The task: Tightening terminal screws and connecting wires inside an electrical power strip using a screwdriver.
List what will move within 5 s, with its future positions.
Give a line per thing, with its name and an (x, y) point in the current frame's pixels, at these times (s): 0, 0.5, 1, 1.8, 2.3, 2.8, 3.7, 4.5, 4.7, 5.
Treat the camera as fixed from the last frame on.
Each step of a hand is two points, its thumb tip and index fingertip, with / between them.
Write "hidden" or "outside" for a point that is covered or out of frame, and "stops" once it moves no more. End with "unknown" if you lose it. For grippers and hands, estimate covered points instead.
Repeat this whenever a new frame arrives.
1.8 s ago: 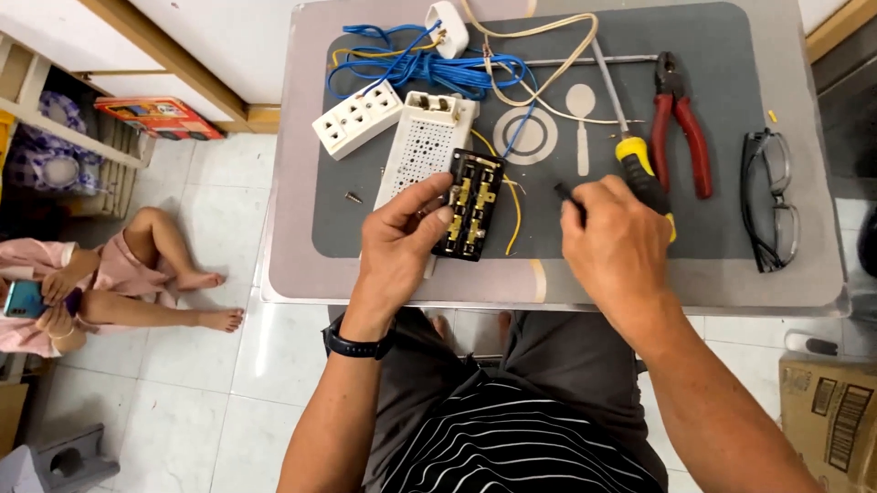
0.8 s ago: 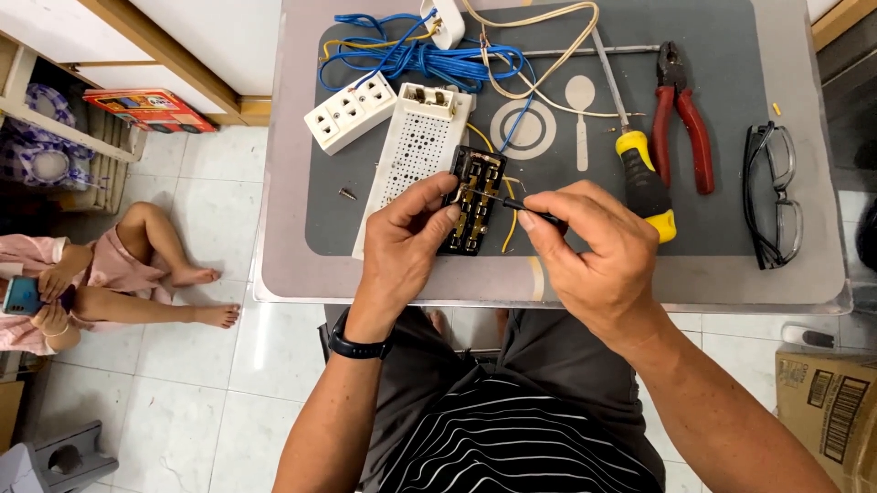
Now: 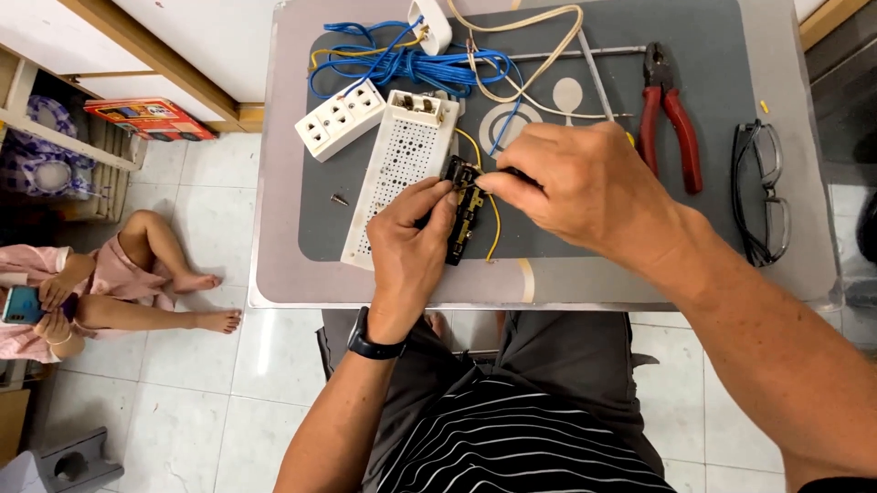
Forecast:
black socket block with brass contacts: (462, 210) (460, 211) (459, 212) (460, 210) (462, 206) (443, 213) (465, 202) (465, 209) (460, 209) (455, 224)
small black screwdriver: (513, 175) (483, 174) hidden hidden (543, 181) hidden hidden hidden hidden (552, 189)
white perforated mounting board with fuse holder: (401, 171) (401, 171) (401, 171) (401, 171) (401, 171) (401, 171) (424, 218) (414, 203) (423, 202) (428, 205)
left hand: (452, 196)/(453, 184) (449, 201)/(451, 187) (447, 202)/(449, 187) (447, 200)/(449, 186) (452, 201)/(457, 186) (355, 245)/(330, 215) (385, 236)/(401, 205) (386, 229)/(399, 198) (399, 216)/(410, 190) (384, 201)/(390, 261)
right hand: (484, 176)/(526, 180) (472, 181)/(522, 180) (478, 180)/(522, 183) (487, 188)/(513, 184) (506, 175)/(524, 193) (470, 239)/(495, 178) (466, 277)/(479, 129) (470, 277)/(445, 155) (467, 279)/(448, 161) (455, 288)/(437, 179)

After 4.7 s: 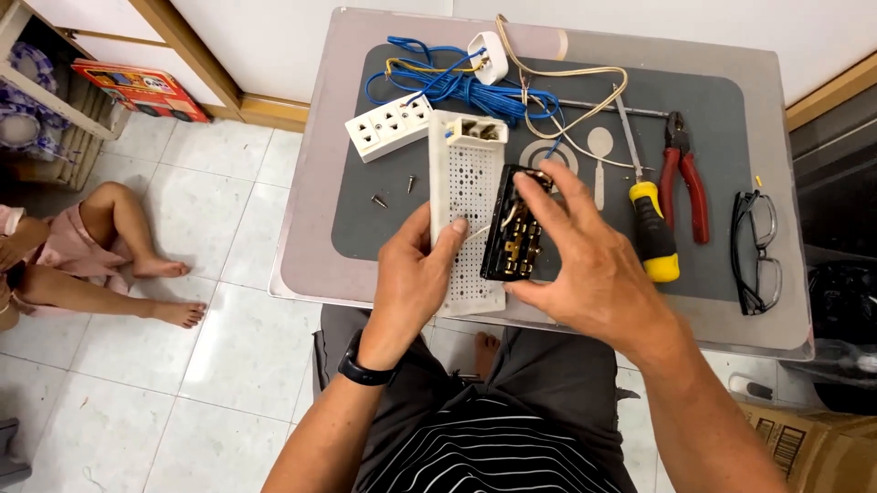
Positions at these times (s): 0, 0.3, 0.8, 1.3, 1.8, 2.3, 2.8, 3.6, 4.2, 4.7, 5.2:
black socket block with brass contacts: (515, 223) (503, 238) (499, 242) (519, 235) (534, 243) (539, 264) (543, 249) (539, 259) stops
white perforated mounting board with fuse holder: (466, 214) (481, 218) (470, 220) (515, 187) (584, 177) (571, 193) (599, 209) stops
white switch with blue and yellow leads: (488, 58) (488, 58) (488, 58) (488, 58) (488, 58) (488, 58) (492, 57) outside (550, 144) (523, 94) (543, 113)
left hand: (460, 222)/(465, 200) (453, 205)/(442, 263) (453, 224)/(429, 229) (546, 248)/(504, 202) (514, 233)/(518, 210) (497, 248)/(466, 216) (512, 69)/(507, 19) outside (591, 189)/(578, 87) (546, 87)/(525, 68) (564, 88)/(566, 51)
right hand: (509, 290)/(520, 177) (492, 299)/(502, 192) (492, 298)/(511, 221) (517, 289)/(530, 273) (518, 280)/(537, 225) (531, 285)/(546, 243) (530, 271)/(547, 239) (587, 249)/(594, 224) (582, 197)/(582, 185) (570, 231)/(563, 199) (625, 256)/(614, 253)

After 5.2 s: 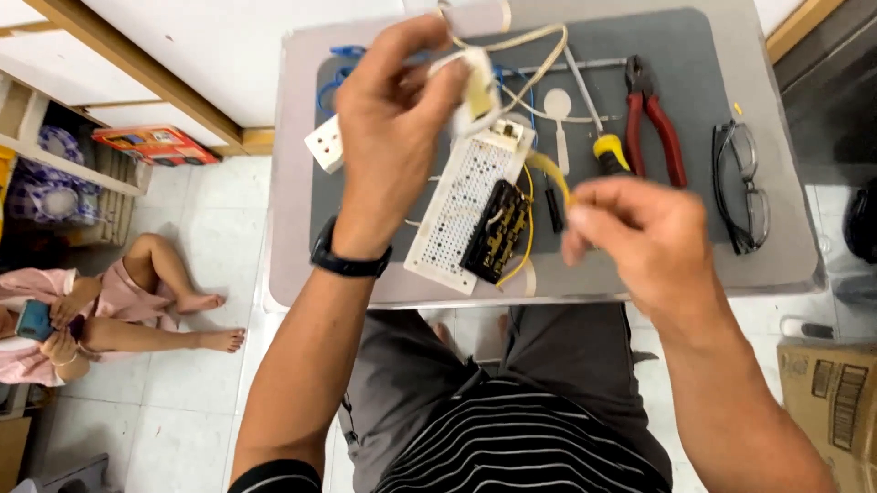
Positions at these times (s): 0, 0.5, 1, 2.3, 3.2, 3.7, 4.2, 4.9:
black socket block with brass contacts: (499, 233) (499, 233) (483, 212) (368, 246) (304, 192) (271, 36) (381, 141) (381, 141)
white perforated mounting board with fuse holder: (467, 205) (467, 205) (467, 205) (467, 205) (440, 212) (447, 222) (443, 220) (448, 207)
white switch with blue and yellow leads: (470, 90) (656, 119) (634, 206) (518, 246) (457, 260) (480, 272) (668, 342) (695, 245)
left hand: (462, 64)/(452, 28) (522, 112)/(506, 86) (490, 244)/(464, 177) (413, 242)/(378, 181) (357, 248)/(302, 127) (309, 48)/(275, 52) (391, 127)/(362, 121) (443, 258)/(408, 221)
right hand: (571, 218)/(561, 216) (625, 142)/(668, 81) (663, 206)/(638, 162) (496, 250)/(496, 219) (453, 260)/(447, 214) (468, 274)/(462, 224) (687, 365)/(643, 303) (734, 259)/(676, 190)

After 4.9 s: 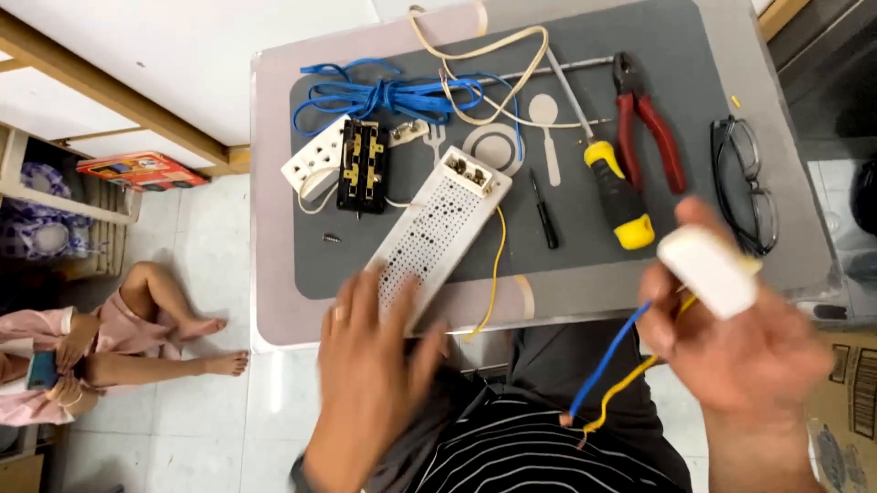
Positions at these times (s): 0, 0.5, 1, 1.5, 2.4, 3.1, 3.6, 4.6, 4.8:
white perforated mounting board with fuse holder: (438, 233) (464, 245) (487, 257) stops
white switch with blue and yellow leads: (708, 271) (727, 166) (625, 145) (564, 171) (498, 168) (486, 181) (531, 202) (449, 146) (446, 132)
left hand: (438, 288)/(398, 252) (487, 309)/(429, 255) (452, 255)/(458, 234) (491, 222)/(489, 236) (452, 188)/(441, 206) (454, 204)/(446, 201) (463, 207)/(465, 192) (493, 218)/(496, 224) (479, 196)/(480, 184)
right hand: (754, 291)/(683, 211) (773, 195)/(696, 106) (650, 165)/(608, 89) (571, 203)/(568, 94) (502, 214)/(496, 131) (497, 223)/(477, 152) (526, 244)/(524, 164) (447, 173)/(476, 167) (448, 158)/(463, 147)

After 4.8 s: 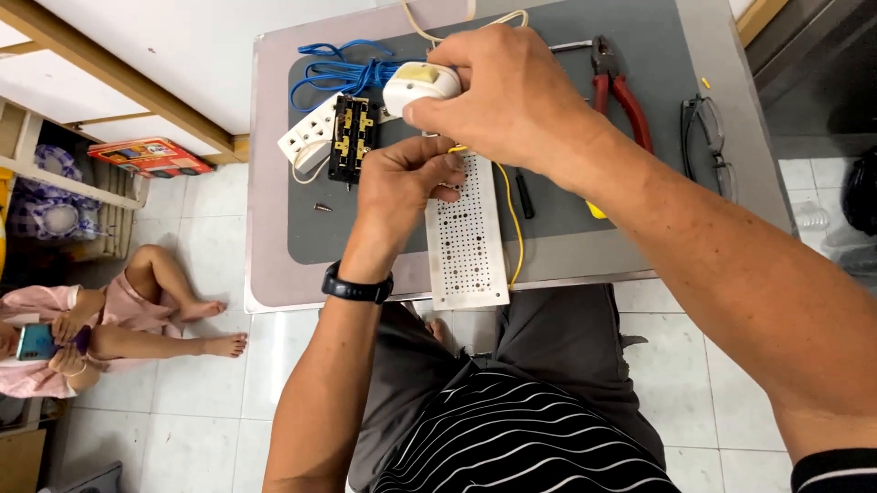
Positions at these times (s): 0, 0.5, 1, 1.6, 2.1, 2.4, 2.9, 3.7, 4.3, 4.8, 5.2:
white perforated mounting board with fuse holder: (466, 223) (466, 223) (466, 223) (466, 223) (464, 225) (465, 213) (430, 244) (449, 183) (447, 178) (428, 169) (424, 184)
white switch with blue and yellow leads: (421, 88) (423, 92) (465, 96) (467, 99) (458, 106) (440, 116) (382, 175) (341, 119) (388, 105) (416, 115) (406, 159)
left hand: (457, 158)/(459, 148) (457, 152)/(461, 152) (462, 164)/(467, 158) (460, 166)/(465, 167) (455, 199)/(420, 165) (509, 237)/(433, 166) (441, 235)/(424, 192) (450, 201)/(408, 91) (468, 196)/(414, 125) (445, 225)/(391, 128) (430, 246)/(378, 156)
right hand: (422, 111)/(437, 104) (427, 115)/(465, 112) (470, 125)/(483, 99) (457, 127)/(479, 98) (446, 138)/(454, 105) (428, 150)/(419, 114) (387, 221)/(415, 185) (460, 189)/(472, 154) (489, 172)/(477, 192) (499, 169)/(509, 200) (516, 195)/(515, 155)

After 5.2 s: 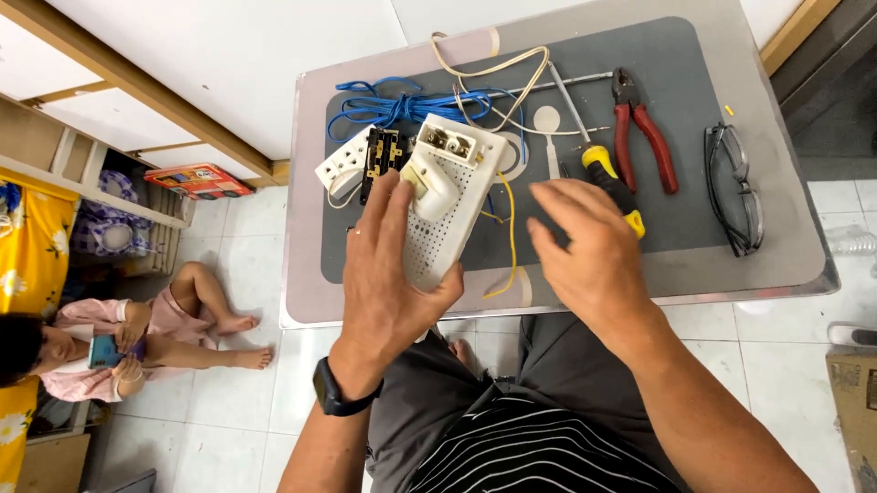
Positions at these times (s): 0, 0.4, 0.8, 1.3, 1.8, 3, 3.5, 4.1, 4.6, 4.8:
white perforated mounting board with fuse holder: (447, 208) (467, 231) (498, 247) (493, 250) (482, 247) (493, 254) (489, 251) stops
white switch with blue and yellow leads: (430, 186) (458, 221) (487, 245) (482, 245) (476, 231) (444, 260) (442, 239) (448, 239) stops
left hand: (452, 267)/(404, 184) (490, 266)/(441, 221) (500, 276)/(454, 220) (477, 259)/(470, 212) (467, 252)/(459, 203) (466, 292)/(411, 233) (456, 269)/(421, 208) (461, 272)/(417, 213) stops
right hand: (535, 219)/(533, 181) (492, 266)/(505, 215) (508, 262)/(508, 211) (508, 255)/(506, 204) (503, 257)/(501, 206) (489, 294)/(486, 250) (485, 282)/(490, 238) (484, 281)/(492, 243) (481, 284)/(490, 241) (481, 285)/(487, 238)

